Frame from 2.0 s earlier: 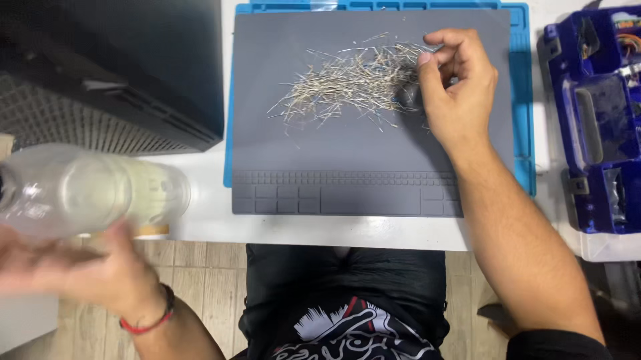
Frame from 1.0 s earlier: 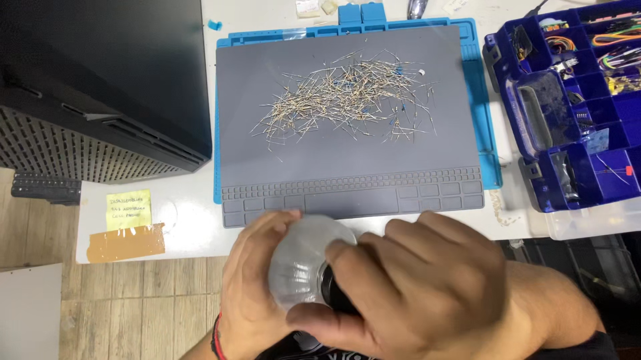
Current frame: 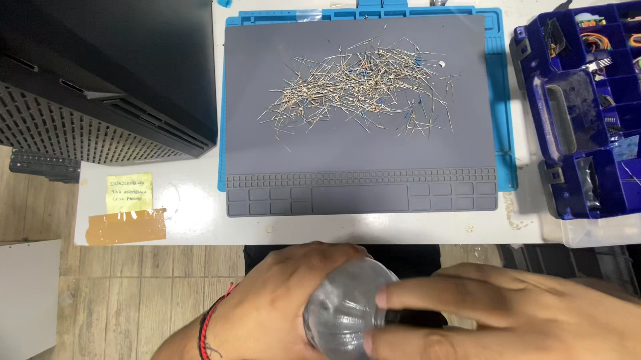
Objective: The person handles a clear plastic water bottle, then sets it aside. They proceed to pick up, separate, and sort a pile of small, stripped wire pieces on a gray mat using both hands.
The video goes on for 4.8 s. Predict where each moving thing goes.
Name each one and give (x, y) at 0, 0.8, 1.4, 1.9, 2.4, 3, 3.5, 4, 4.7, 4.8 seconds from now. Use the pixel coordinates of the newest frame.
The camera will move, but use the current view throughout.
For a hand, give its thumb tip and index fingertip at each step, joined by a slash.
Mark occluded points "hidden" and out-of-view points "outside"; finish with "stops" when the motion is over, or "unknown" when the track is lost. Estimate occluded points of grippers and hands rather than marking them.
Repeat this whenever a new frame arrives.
clear plastic water bottle: (349, 305) (345, 291) (320, 234) (300, 231) (294, 236) (296, 228) (287, 237) (314, 232) (327, 303) (311, 305)
black bottle cap: (411, 320) (450, 194) (413, 182) hidden hidden hidden hidden hidden (419, 317) (390, 317)
left hand: (370, 358)/(373, 278) (347, 315)/(341, 275) outside/(333, 349) (335, 335)/outside (336, 306)/outside (392, 228)/outside (353, 273)/outside outside (328, 329)/(317, 248) (325, 324)/(321, 252)
right hand: outside/(377, 349) (451, 217)/(445, 196) (413, 199)/(411, 171) (408, 217)/(408, 173) (416, 174)/(395, 182) (427, 203)/(423, 166) (429, 203)/(431, 159) (423, 201)/(422, 166) (410, 352)/(418, 293) outside/(377, 307)

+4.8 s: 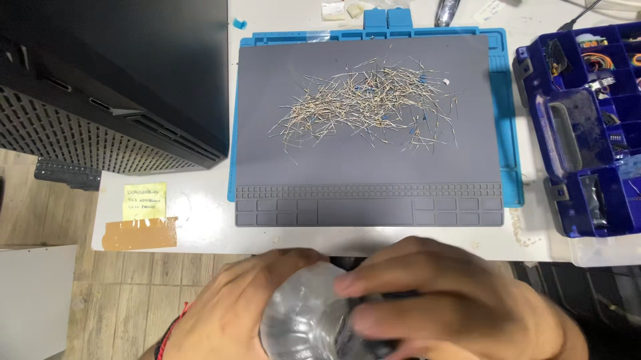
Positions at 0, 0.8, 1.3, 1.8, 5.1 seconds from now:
clear plastic water bottle: (309, 315) (279, 309) (271, 316) (277, 323) (141, 197)
black bottle cap: (376, 325) (311, 303) hidden hidden hidden
left hand: (321, 334)/(320, 263) (333, 339)/(308, 281) (293, 342)/(306, 291) (303, 344)/(316, 297) (304, 215)/(287, 181)
right hand: outside/(368, 317) (303, 338)/(301, 282) (343, 351)/(304, 340) (333, 344)/(301, 322) (472, 69)/(468, 66)

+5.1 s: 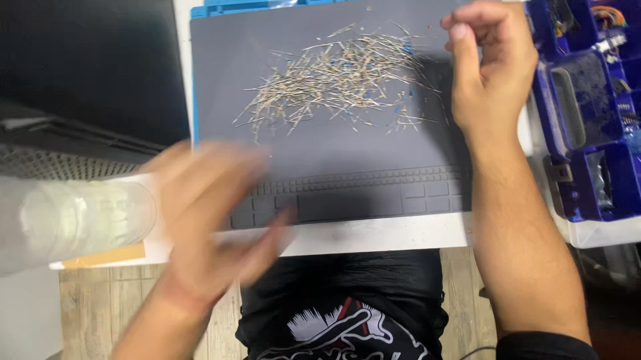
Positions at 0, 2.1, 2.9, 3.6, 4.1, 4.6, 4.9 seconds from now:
left hand: (269, 227)/(245, 188) (292, 56)/(283, 31) (282, 80)/(301, 48) (296, 86)/(312, 64) (301, 90)/(315, 69) (302, 91)/(316, 70) (307, 97)/(323, 72)
right hand: (461, 30)/(456, 25) (630, 183)/outside (358, 62)/(369, 58) (351, 68)/(360, 64) (340, 74)/(334, 58) (359, 44)/(357, 45) (364, 65)/(353, 57)

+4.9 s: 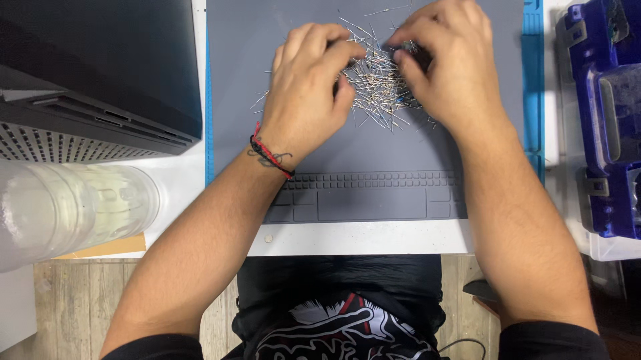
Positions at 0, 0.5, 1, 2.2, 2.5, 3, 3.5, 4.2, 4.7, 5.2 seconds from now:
small reddish component with wire leads: hidden hidden hidden (376, 60) (374, 54) (379, 52) (390, 51) outside hidden hidden
left hand: (339, 88)/(361, 62) (348, 91)/(360, 77) (346, 85)/(356, 74) (368, 66)/(368, 65) (364, 63)/(367, 62) (375, 70)/(375, 70) (376, 75)/(379, 73) (365, 69)/(367, 65) (323, 41)/(328, 25) (311, 29)/(297, 26)
right hand: (401, 59)/(392, 49) (393, 69)/(391, 65) (387, 47)/(386, 48) (375, 63)/(383, 30) (376, 65)/(381, 54) (388, 53)/(389, 53) (408, 46)/(407, 47) outside (526, 292)/(534, 265) (301, 349)/(325, 326)

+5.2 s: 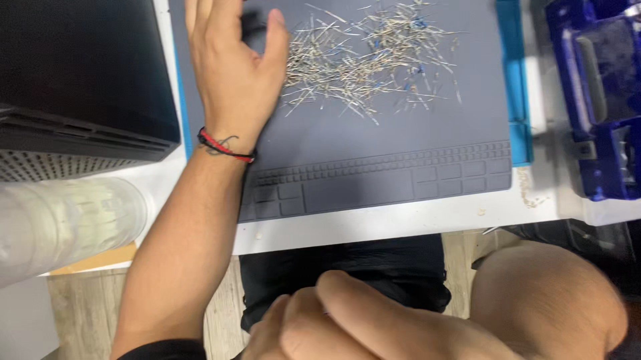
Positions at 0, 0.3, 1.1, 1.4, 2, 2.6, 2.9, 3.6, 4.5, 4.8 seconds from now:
pile of stripped wire pieces: (361, 60) (361, 60) (324, 58) (323, 60) stops
thin stripped wire piece: hidden hidden hidden hidden (361, 17) (328, 45) (344, 22) (340, 40) (339, 42) (334, 43)
left hand: (271, 19)/(255, 18) (250, 8)/(232, 12) (296, 81)/(298, 40) (296, 65)/(293, 67) (298, 36)/(302, 20) (319, 53)/(325, 24) (315, 63)/(325, 10) (328, 43)/(331, 44) (331, 43)/(316, 45) (323, 41)/(305, 47)
right hand: (275, 340)/(299, 316) (323, 183)/(315, 146) (352, 63)/(342, 53) (355, 41)/(351, 40) (368, 18)/(359, 8) (337, 47)/(337, 46) (354, 30)/(355, 31) (353, 37)/(356, 39) (348, 41)/(350, 40) (343, 45)/(347, 43)

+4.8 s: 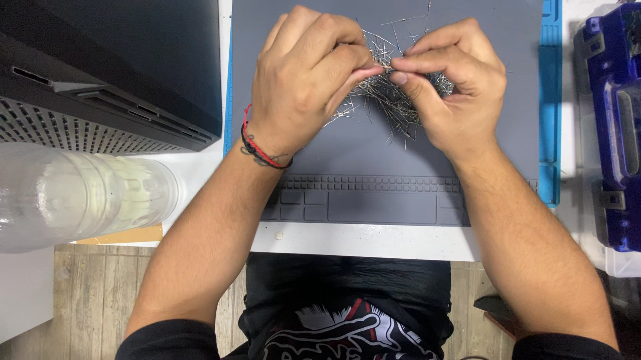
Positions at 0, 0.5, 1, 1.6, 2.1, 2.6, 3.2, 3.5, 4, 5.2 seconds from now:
thin stripped wire piece: (388, 68) (384, 70) (382, 69) (390, 51) (389, 70) (391, 71) (370, 41) (378, 48) (361, 165) (351, 165)
left hand: (382, 66)/(361, 69) (381, 72)/(357, 69) (377, 67)/(353, 69) (364, 54)/(348, 56) (389, 71)/(373, 74) (388, 70)/(371, 75) (361, 38)/(343, 48) (367, 44)/(359, 48) (353, 170)/(345, 163) (372, 86)/(369, 90)
right hand: (393, 71)/(397, 70) (391, 70)/(397, 69) (389, 70)/(395, 67) (421, 47)/(423, 51) (400, 65)/(401, 66) (404, 65)/(405, 65) (398, 115)/(395, 90) (382, 108)/(375, 96) (374, 104)/(375, 104) (385, 91)/(387, 84)

